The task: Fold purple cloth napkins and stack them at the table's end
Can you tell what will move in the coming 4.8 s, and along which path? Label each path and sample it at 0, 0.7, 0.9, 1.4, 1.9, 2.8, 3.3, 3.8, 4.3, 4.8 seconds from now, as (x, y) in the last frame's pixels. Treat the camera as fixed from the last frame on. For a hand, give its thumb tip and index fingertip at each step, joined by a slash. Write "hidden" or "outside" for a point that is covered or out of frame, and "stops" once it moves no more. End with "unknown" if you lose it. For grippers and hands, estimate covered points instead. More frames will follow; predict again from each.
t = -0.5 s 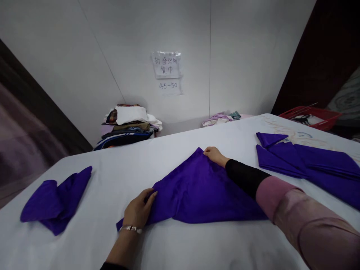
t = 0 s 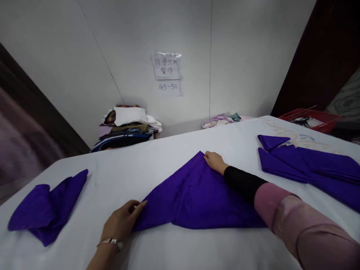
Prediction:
purple cloth napkin: (200, 197) (197, 195) (198, 195) (206, 191) (198, 199) (177, 220) stops
left hand: (145, 202)/(141, 207) (133, 203)/(131, 209) (132, 204)/(130, 206) (140, 206)/(133, 212) unknown
right hand: (205, 157)/(206, 158) (204, 157)/(205, 156) (206, 156)/(206, 155) (214, 252)/(200, 219) (250, 220)/(236, 199) outside/(216, 232) (280, 202)/(277, 185) (207, 267)/(194, 222) (216, 190)/(214, 174) (191, 216)/(182, 195)

